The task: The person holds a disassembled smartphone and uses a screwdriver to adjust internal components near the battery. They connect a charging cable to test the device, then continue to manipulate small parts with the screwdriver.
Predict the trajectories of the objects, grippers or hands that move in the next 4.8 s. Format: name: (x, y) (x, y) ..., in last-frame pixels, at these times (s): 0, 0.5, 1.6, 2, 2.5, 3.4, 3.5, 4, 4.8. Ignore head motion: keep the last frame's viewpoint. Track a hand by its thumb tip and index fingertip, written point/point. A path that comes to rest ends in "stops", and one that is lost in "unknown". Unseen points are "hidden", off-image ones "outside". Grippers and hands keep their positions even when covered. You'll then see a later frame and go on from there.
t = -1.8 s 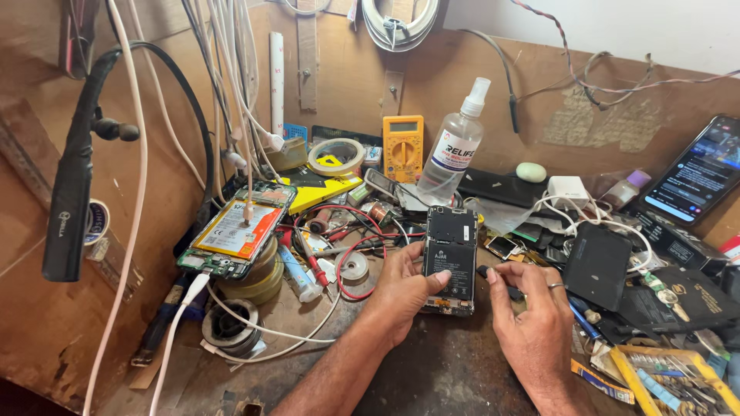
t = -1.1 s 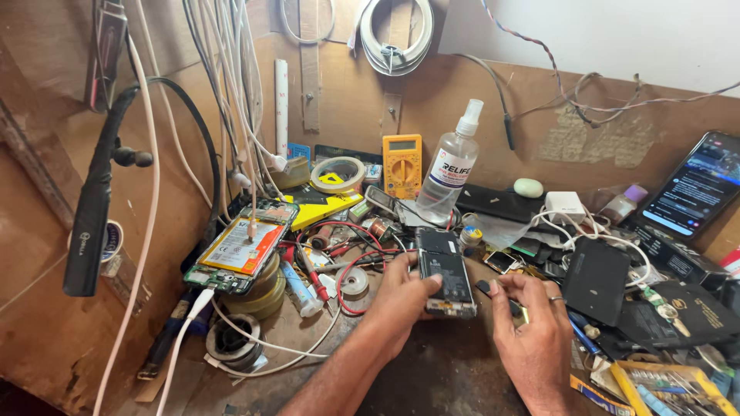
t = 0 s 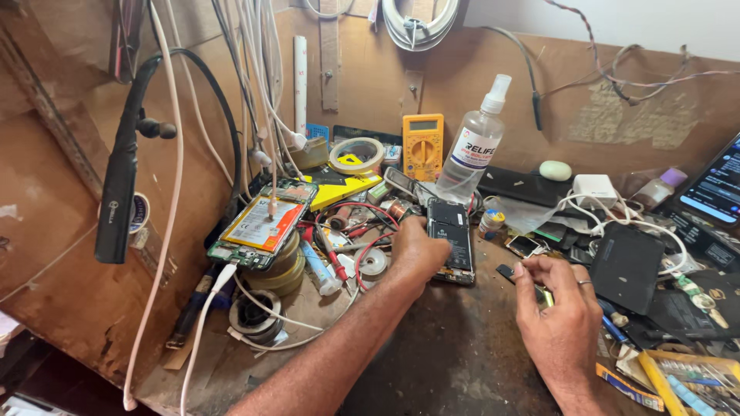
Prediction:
disassembled smartphone with black battery: (450, 240) (447, 234) (435, 238) stops
smartphone in clear case: hidden hidden (28, 243) (62, 215) (50, 221) outside outside outside outside
white charging cable: hidden hidden outside outside outside outside outside outside (363, 363)
yellow-green screwdriver: (548, 298) (545, 301) hidden hidden (532, 300) stops
left hand: (442, 246)/(435, 231) (450, 259)/(419, 233) (29, 266)/outside (105, 245)/(13, 240) (93, 234)/outside (80, 337)/outside (81, 344)/outside (131, 364)/(49, 383) (72, 251)/(22, 262)
right hand: (520, 270)/(531, 266) (519, 273)/(531, 270) (514, 237)/(528, 235) (465, 265)/(484, 258) (426, 300)/(440, 285) outside outside outside (437, 253)/(415, 264)

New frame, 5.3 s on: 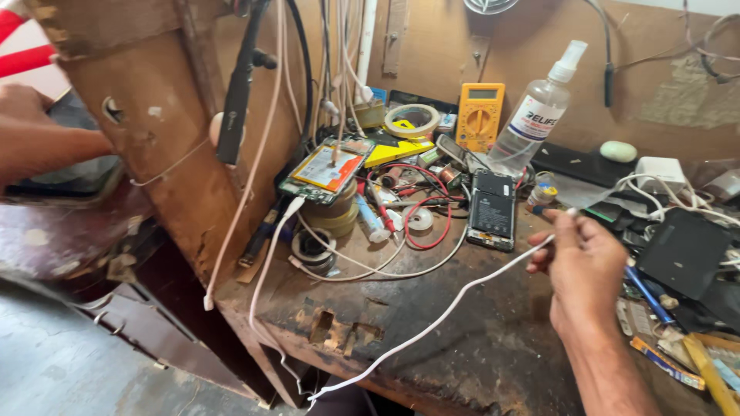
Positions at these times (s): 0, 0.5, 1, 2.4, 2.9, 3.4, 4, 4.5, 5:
disassembled smartphone with black battery: (493, 209) (493, 209) (493, 209) (497, 202) (501, 204) (496, 195) (485, 191) stops
smartphone in clear case: (61, 173) (75, 184) (105, 166) hidden hidden hidden hidden hidden hidden
white charging cable: (445, 314) (446, 315) (453, 314) (462, 299) (465, 302) (471, 305) (476, 306) (479, 309) (478, 317)
right hand: (564, 214)/(544, 215) (541, 230)/(531, 236) (541, 232)/(528, 232) (547, 223)/(528, 230) (535, 227)/(524, 240) (551, 230)/(534, 228) (526, 231)/(529, 223) (520, 234)/(524, 225) (519, 241)/(523, 234)

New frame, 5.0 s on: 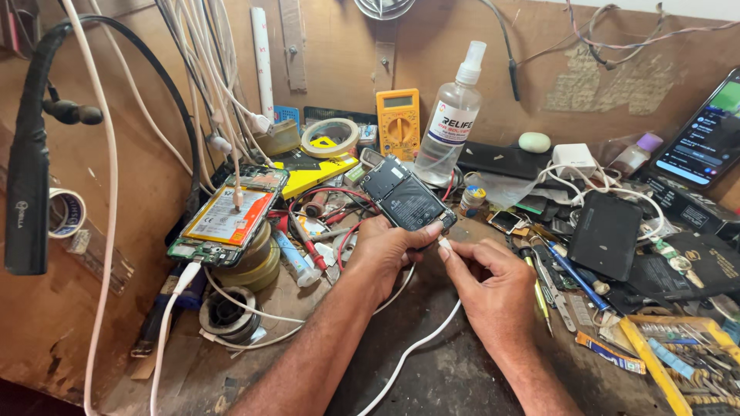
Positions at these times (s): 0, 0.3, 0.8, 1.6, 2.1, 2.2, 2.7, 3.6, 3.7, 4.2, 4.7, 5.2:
disassembled smartphone with black battery: (407, 199) (409, 198) (408, 197) (409, 199) (420, 203) (425, 204) (431, 206) (446, 207) (451, 205) (468, 203) (478, 202) (480, 204)
white charging cable: (416, 344) (419, 341) (416, 337) (420, 344) (455, 329) (460, 330) (446, 348) (443, 356) (447, 353) (481, 330) (489, 324) (490, 328)
left hand: (438, 229)/(430, 225) (442, 231)/(433, 227) (443, 230)/(434, 226) (445, 232)/(435, 229) (451, 238)/(443, 231) (455, 242)/(446, 232) (458, 236)/(449, 219) (429, 206)/(462, 219) (432, 206)/(465, 218) (419, 199)/(449, 200) (413, 199)/(445, 207) (421, 202)/(452, 211)
right hand: (445, 254)/(447, 246) (448, 253)/(451, 246) (449, 248)/(453, 241) (450, 251)/(454, 246) (481, 238)/(481, 240) (485, 235)/(485, 236) (455, 247)/(459, 219) (451, 253)/(460, 222) (457, 251)/(464, 222) (495, 239)/(485, 220) (514, 230)/(495, 230) (514, 233)/(493, 231)

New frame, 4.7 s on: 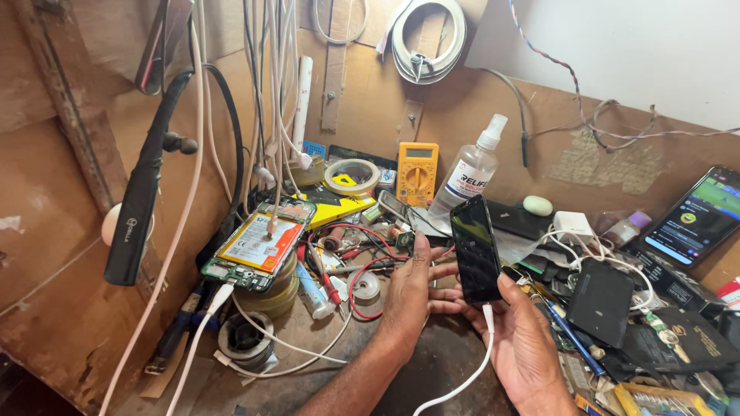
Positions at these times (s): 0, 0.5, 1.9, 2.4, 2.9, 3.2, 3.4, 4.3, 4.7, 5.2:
disassembled smartphone with black battery: (475, 250) (477, 252) (428, 250) (426, 254) (425, 250) (426, 246) (427, 246) (428, 247) (431, 249) (424, 249)
white charging cable: (476, 372) (478, 376) (444, 390) (446, 392) (444, 389) (442, 388) (443, 388) (440, 391) (437, 393) (436, 395)
left hand: (416, 239)/(442, 251) (423, 243)/(449, 255) (448, 287)/(433, 252) (445, 292)/(433, 262) (444, 289)/(429, 259) (446, 286)/(431, 255) (448, 287)/(435, 256) (450, 286)/(443, 267) (454, 286)/(443, 268) (446, 286)/(436, 274)
right hand: (507, 281)/(488, 278) (508, 284)/(486, 279) (460, 306)/(448, 322) (456, 309)/(445, 321) (452, 308)/(443, 321) (451, 307)/(444, 322) (452, 308)/(445, 323) (455, 306)/(446, 317) (455, 305)/(445, 316) (448, 306)/(439, 320)

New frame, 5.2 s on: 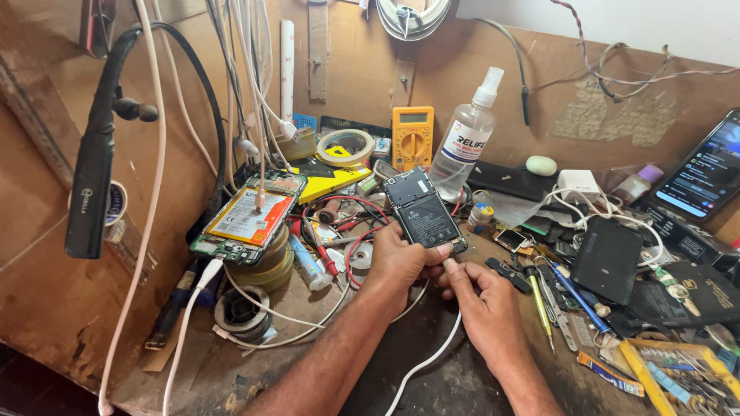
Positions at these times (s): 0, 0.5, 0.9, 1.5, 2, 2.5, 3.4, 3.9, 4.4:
disassembled smartphone with black battery: (423, 211) (422, 209) (425, 203) (430, 146) (395, 137) (378, 155) (437, 239) stops
white charging cable: (439, 351) (436, 352) (433, 355) (434, 343) (378, 297) (332, 328) (355, 297) stops
left hand: (447, 247)/(437, 236) (449, 244)/(435, 228) (450, 242)/(438, 222) (451, 193)/(442, 180) (425, 179)/(413, 163) (412, 191)/(395, 175) (454, 279)/(448, 250) (454, 281)/(446, 251) (455, 281)/(446, 257)
right hand: (450, 266)/(441, 281) (451, 265)/(451, 281) (454, 263)/(452, 282) (463, 256)/(456, 272) (429, 213)/(422, 229) (386, 218)/(381, 216) (483, 267)/(469, 268) (476, 276)/(469, 271) (469, 278)/(466, 269)

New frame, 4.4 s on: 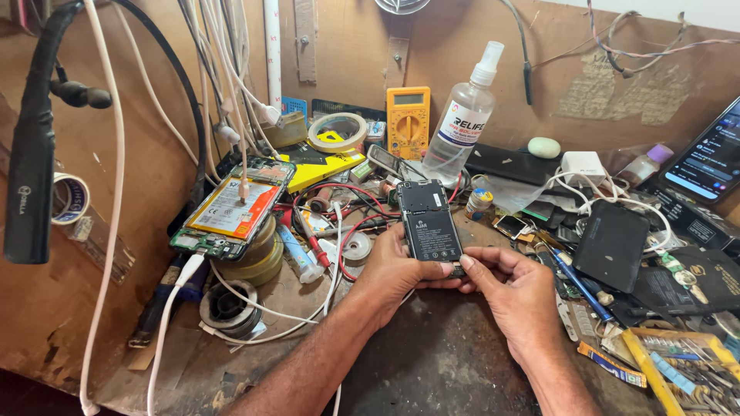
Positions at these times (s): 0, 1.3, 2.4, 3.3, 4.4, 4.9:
disassembled smartphone with black battery: (430, 226) (432, 223) (441, 228) (445, 233) (459, 239) (462, 241)
small black plastic phone part: hidden hidden (507, 255) (507, 274) (494, 280) (489, 292)
left hand: (451, 265)/(442, 240) (448, 262)/(443, 229) (433, 221)/(454, 222) (466, 249)/(462, 237) (485, 287)/(461, 240) (485, 292)/(459, 243)
right hand: (466, 262)/(463, 252) (486, 243)/(470, 245) (513, 265)/(529, 262) (519, 287)/(521, 275) (514, 273)/(514, 263) (502, 277)/(507, 270)

